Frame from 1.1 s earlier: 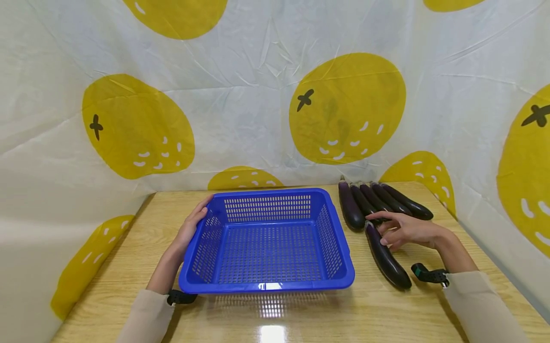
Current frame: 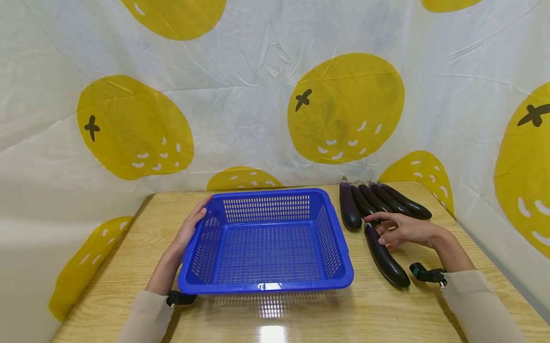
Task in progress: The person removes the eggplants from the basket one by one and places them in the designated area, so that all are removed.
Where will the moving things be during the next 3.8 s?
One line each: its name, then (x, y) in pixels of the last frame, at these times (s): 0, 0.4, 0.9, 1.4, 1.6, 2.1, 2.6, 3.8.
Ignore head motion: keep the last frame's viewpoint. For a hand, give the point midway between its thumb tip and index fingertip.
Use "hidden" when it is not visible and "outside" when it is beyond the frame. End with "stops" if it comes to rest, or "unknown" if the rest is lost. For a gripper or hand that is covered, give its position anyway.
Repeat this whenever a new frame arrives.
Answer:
right hand: (379, 231) (379, 231) (380, 232) (380, 232) (379, 232) (383, 229) (388, 224) (392, 206)

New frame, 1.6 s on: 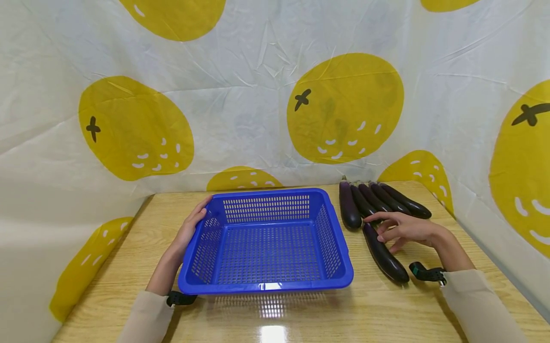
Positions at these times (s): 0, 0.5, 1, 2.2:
right hand: (379, 231) (382, 229) (387, 223) (391, 206)

